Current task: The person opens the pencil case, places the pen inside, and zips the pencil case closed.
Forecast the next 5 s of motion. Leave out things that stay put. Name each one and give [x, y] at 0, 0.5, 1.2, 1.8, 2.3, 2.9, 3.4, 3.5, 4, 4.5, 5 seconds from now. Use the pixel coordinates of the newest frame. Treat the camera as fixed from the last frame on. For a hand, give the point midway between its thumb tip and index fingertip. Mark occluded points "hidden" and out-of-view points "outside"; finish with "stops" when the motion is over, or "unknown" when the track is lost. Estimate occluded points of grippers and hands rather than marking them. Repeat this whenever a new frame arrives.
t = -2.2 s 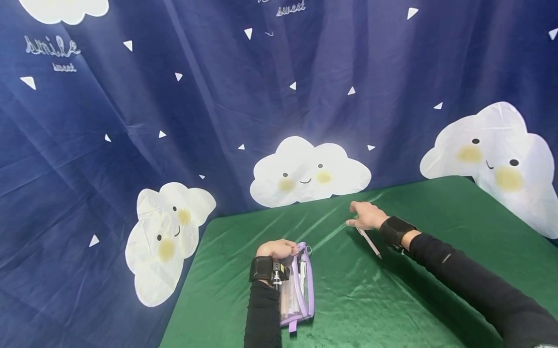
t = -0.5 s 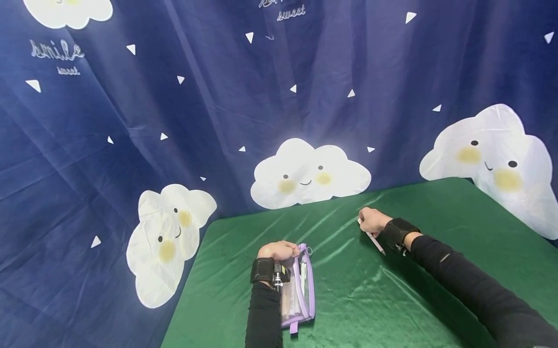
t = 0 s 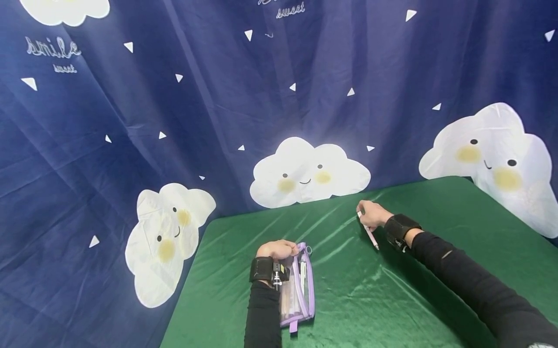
white pen: [368, 231] [363, 230] [357, 227] [342, 224] [329, 226] [317, 234] [310, 243] [308, 245] [304, 251] [300, 259] [300, 266]
right hand: [361, 216] [357, 214] [352, 209] [343, 207] [334, 210] [324, 219] [317, 229] [315, 230] [309, 239] [304, 251] [302, 258]

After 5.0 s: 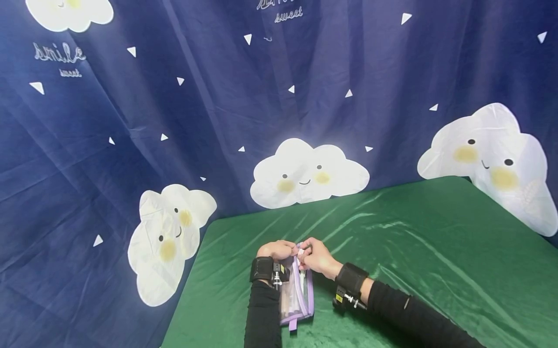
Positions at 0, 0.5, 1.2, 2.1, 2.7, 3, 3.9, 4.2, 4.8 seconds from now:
left hand: [295, 257] [297, 256] [297, 255] [294, 256] [295, 258] [298, 255] [304, 254] stops
right hand: [301, 257] [301, 266] [300, 274] [301, 280] [298, 281] [304, 279] [317, 235] [313, 237] [313, 257]

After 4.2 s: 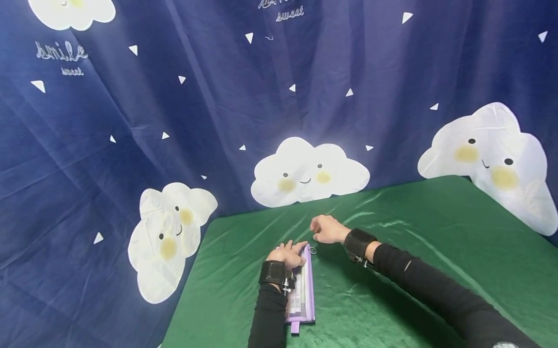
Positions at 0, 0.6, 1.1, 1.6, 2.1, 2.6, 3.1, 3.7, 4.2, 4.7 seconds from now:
right hand: [314, 236] [313, 255] [311, 251] [309, 249] [309, 251] [313, 270] [316, 293] [316, 329] [313, 328] unknown

